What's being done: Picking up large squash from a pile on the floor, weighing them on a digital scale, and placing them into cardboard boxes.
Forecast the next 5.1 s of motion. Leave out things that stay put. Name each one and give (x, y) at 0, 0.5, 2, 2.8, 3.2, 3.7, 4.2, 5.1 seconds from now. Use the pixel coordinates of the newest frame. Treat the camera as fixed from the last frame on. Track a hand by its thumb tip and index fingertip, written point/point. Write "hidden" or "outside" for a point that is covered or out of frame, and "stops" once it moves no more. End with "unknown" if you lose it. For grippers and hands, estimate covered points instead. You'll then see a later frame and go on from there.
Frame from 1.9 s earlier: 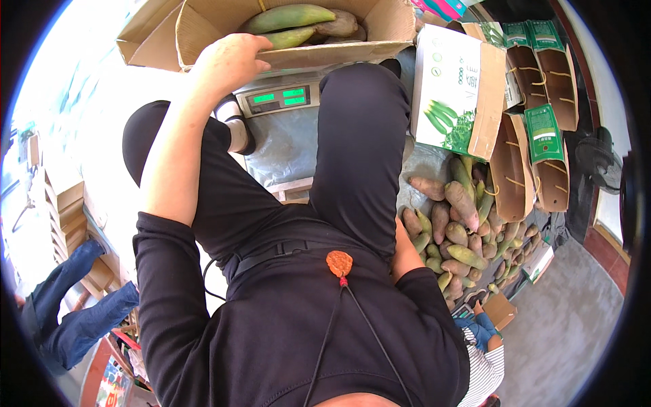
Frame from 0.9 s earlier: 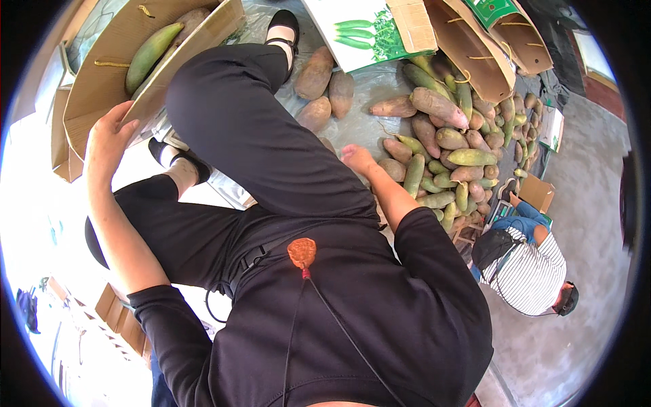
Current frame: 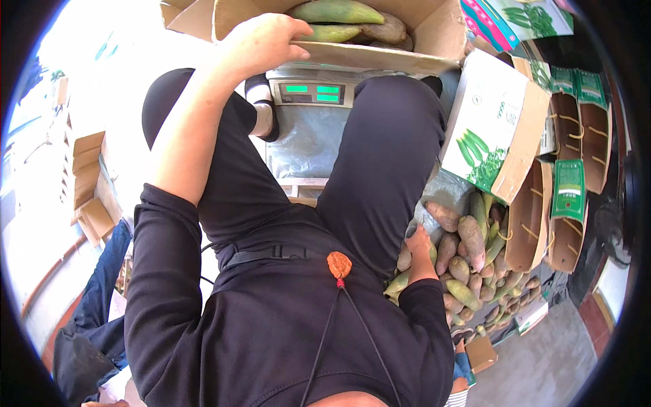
cardboard gift box with yellow handles: (336, 31) (340, 22) (328, 11) (338, 14) (337, 15) (359, 17) (342, 11) (288, 13)
left hand: (303, 51)/(305, 31) (300, 55)/(304, 35) (295, 50)/(298, 28) (299, 38)/(299, 20) (300, 34)/(298, 18) outside outside (202, 46)/(200, 53)
right hand: (408, 240)/(419, 224) (413, 236)/(414, 233) (401, 5)/outside (429, 5)/outside (439, 8)/outside (462, 29)/(471, 30) (451, 41)/(462, 48) outside/(434, 7)

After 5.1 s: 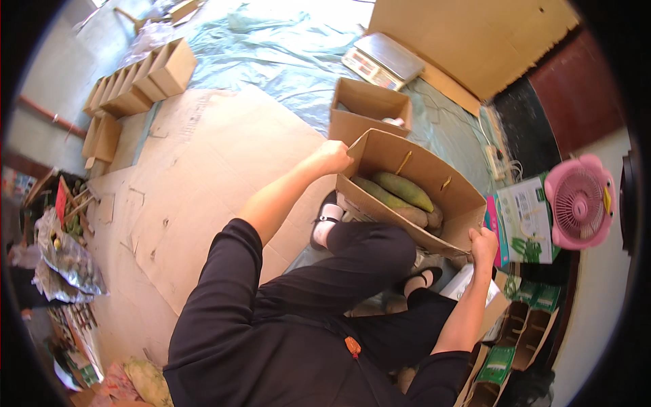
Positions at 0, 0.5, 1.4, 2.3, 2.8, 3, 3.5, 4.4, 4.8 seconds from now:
cardboard gift box with yellow handles: (409, 191) (266, 187) (227, 239) (205, 265) (186, 273) (190, 262) (211, 295) hidden hidden
cardboard gift box with yellow handles: (470, 290) (470, 290) (470, 290) (470, 290) (470, 290) (470, 290) (470, 290) (462, 310) (468, 305)
left hand: (350, 161)/(341, 159) (207, 202)/(203, 200) (199, 256)/(204, 263) (175, 279)/(173, 273) (160, 283)/(158, 276) (155, 263)/(147, 257) (253, 173)/(254, 156) (399, 220)/(403, 210) (401, 223)/(405, 214)
right hand: (471, 231)/(477, 239) (340, 186)/(350, 185) (390, 187)/(392, 185) (444, 253)/(445, 253) (441, 251)/(442, 251) (439, 250)/(440, 249) (448, 242)/(451, 238) (461, 340)/(467, 343) (467, 327)/(469, 323)

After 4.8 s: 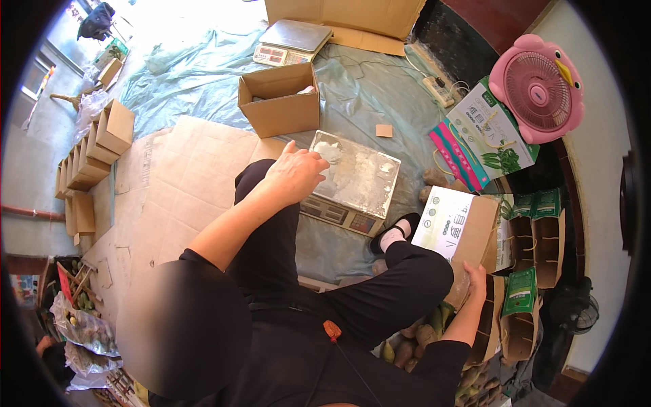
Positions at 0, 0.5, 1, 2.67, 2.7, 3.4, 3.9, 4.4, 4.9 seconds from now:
cardboard gift box with yellow handles: (458, 239) (462, 197) (373, 150) (372, 160) (368, 158) (375, 161) (368, 157) (365, 159) (359, 160)
dark brown oval squash: hidden hidden hidden (398, 292) (398, 292) (389, 287) (396, 284) (423, 279) (432, 164)
left hand: (321, 178)/(323, 169) (320, 181)/(325, 170) (317, 181)/(322, 170) (343, 128)/(342, 121) (333, 136)/(331, 130) (335, 183)/(348, 162) (327, 176)/(333, 175) (327, 182)/(333, 181) (326, 189)/(333, 188)
right hand: (466, 262)/(468, 258) (474, 227)/(476, 221) (381, 187)/(384, 179) (367, 295)/(369, 291) (366, 294)/(367, 290) (378, 296)/(389, 295) (381, 284)/(400, 289) (410, 279)/(429, 278) (425, 189)/(441, 147)

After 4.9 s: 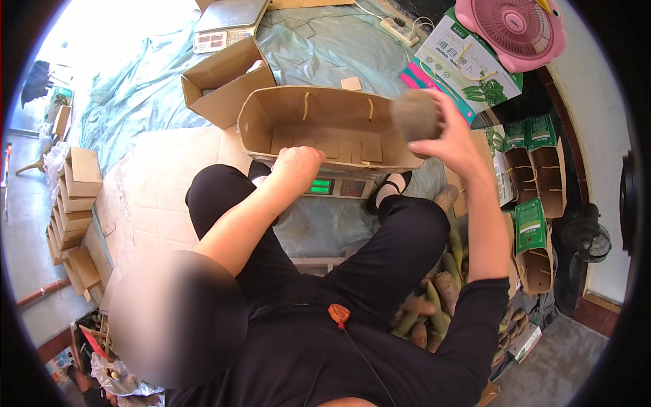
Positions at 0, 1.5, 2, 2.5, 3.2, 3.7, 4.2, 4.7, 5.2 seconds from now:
cardboard gift box with yellow handles: (331, 127) (351, 137) (349, 134) (346, 134) (340, 131) (330, 131) (333, 130) (337, 137) (350, 139)
dark brown oval squash: (415, 115) (308, 136) stops
long reddish-brown squash: (419, 278) (419, 278) (417, 231) (415, 222) (443, 200) (392, 108) (329, 144) (353, 161) (353, 161)
right hand: (413, 147)/(421, 94) (438, 191)/(441, 181) (414, 242)/(428, 238) (406, 233)/(424, 227) (432, 213)/(448, 201) (394, 137)/(400, 93) (354, 155)/(344, 134) (397, 114)/(392, 94) (423, 221)/(427, 212)

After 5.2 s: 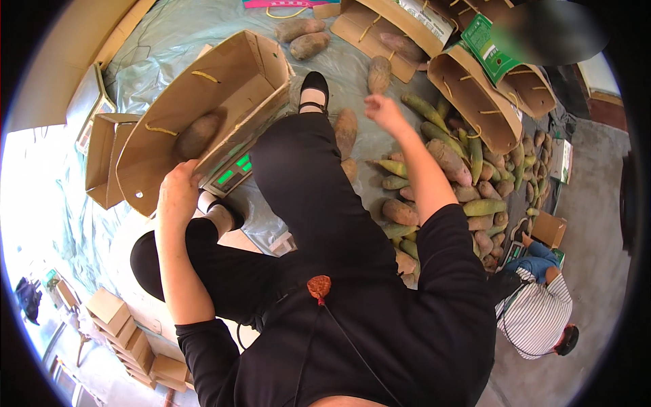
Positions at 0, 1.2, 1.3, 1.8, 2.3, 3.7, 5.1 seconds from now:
cardboard gift box with yellow handles: (205, 120) (191, 129) (189, 129) (185, 131) (189, 131) (196, 125) (184, 132)
slender green squash: (393, 168) (414, 161) (408, 134) (162, 62) (211, 138) (234, 104) (234, 104)
plump brown squash: (400, 213) (400, 213) (400, 213) (400, 213) hidden (392, 208) (169, 134)
left hand: (196, 179)/(197, 165) (190, 186)/(194, 175) (191, 186)/(195, 175) (194, 185)/(197, 177) (198, 185)/(201, 176) (192, 187)/(188, 171) (180, 196)/(185, 187)
right hand: (363, 114)/(362, 102) (413, 140)/(412, 124) (419, 119)/(419, 102) (223, 6)/outside (218, 120)/(210, 120) (391, 217)/(398, 198) (200, 136)/(173, 103)

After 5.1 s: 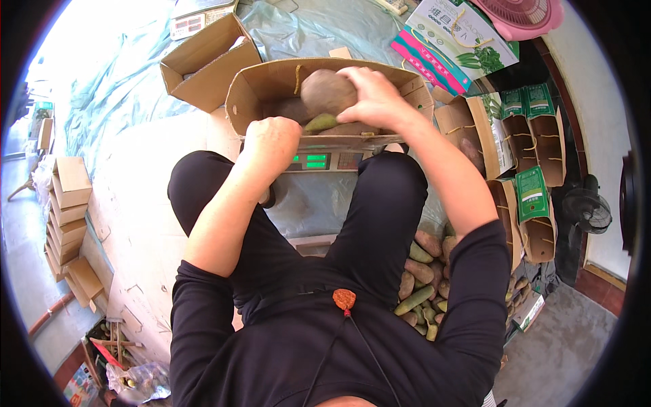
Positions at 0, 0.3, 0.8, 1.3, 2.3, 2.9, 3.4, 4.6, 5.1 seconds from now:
cardboard gift box with yellow handles: (330, 102) (331, 103) (335, 115) (334, 110) (331, 106) (330, 105) (329, 105) (342, 104) (333, 104)
plump brown squash: (329, 93) (303, 124) stops
large pale green squash: hidden hidden (399, 285) (399, 285) hidden (432, 226) (449, 107) (339, 104) (339, 104)
left hand: (279, 143)/(287, 140) (282, 141)/(289, 140) (292, 142)/(288, 136) (289, 141)/(291, 122) (292, 151)/(292, 135) (300, 155)/(294, 142) (297, 151)/(293, 142) (295, 145)/(297, 130) (292, 153)/(291, 139)
right hand: (343, 116)/(341, 74) (304, 123)/(300, 82) (441, 158)/(446, 141) (393, 255)/(399, 247) (372, 269)/(372, 266) (436, 235)/(455, 223) (484, 137)/(512, 120) (395, 248)/(401, 241) (400, 248)/(399, 243)

